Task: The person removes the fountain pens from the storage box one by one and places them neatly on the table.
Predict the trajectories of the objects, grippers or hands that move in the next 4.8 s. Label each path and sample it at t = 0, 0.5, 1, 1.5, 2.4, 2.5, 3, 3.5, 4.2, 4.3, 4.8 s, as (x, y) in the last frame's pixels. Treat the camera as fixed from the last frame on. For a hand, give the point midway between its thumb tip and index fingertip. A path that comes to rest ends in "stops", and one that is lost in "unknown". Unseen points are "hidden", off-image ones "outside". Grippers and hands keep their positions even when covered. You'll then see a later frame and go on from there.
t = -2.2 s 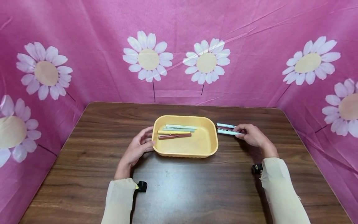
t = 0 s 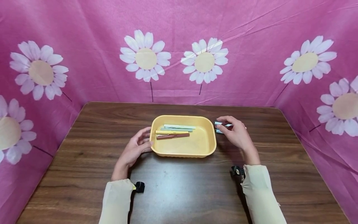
reddish-brown fountain pen: (173, 136) (173, 136) (173, 136) (173, 136) (173, 136) (172, 136) (173, 138) (174, 141) (174, 139) (173, 138) (180, 132)
right hand: (222, 123) (208, 122) (200, 125) (190, 128) (177, 135) (177, 137) (177, 141) (179, 144) (179, 140) (179, 139) (186, 133)

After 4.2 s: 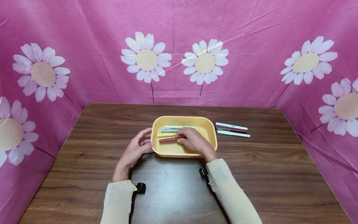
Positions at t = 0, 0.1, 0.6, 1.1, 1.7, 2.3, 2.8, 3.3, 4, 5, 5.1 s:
reddish-brown fountain pen: (175, 139) (174, 139) (180, 132) (195, 127) (216, 125) (220, 129) (224, 129) (229, 130) (230, 135) stops
right hand: (179, 141) (179, 140) (187, 134) (202, 129) (223, 127) (227, 131) (231, 132) (237, 133) (237, 136) stops

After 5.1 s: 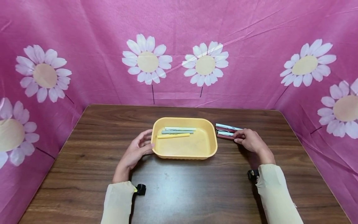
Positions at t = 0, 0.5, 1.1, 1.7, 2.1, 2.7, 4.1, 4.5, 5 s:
right hand: (238, 140) (239, 136) (229, 128) (216, 126) (202, 127) (190, 131) (177, 137) (177, 139) (179, 142)

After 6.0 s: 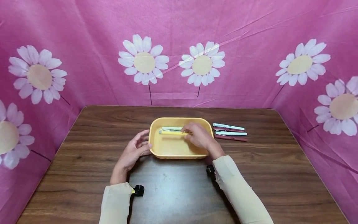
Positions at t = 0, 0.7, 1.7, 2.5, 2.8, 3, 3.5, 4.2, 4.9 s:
yellow fountain pen: (177, 133) (187, 128) (208, 127) (219, 129) (222, 131) (224, 132) (229, 134) (230, 141) (231, 142)
right hand: (186, 136) (198, 131) (218, 130) (228, 132) (231, 133) (233, 134) (239, 137) (240, 142) (241, 143)

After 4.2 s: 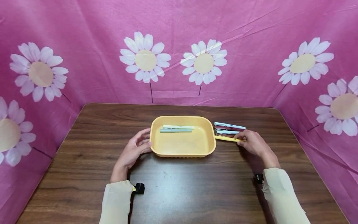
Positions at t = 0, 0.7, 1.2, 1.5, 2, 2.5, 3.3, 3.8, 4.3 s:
right hand: (241, 142) (242, 142) (242, 141) (241, 140) (234, 134) (230, 130) (216, 125) (200, 125) (186, 128)

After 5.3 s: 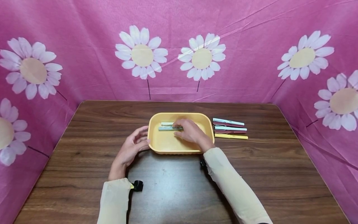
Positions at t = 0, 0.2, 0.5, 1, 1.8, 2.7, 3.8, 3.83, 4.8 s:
gray-green fountain pen: (173, 129) (174, 131) (174, 132) (174, 133) (178, 126) (190, 124) (213, 124) (214, 124) (224, 127)
right hand: (176, 132) (176, 133) (176, 134) (177, 133) (181, 127) (194, 124) (219, 124) (219, 125) (229, 128)

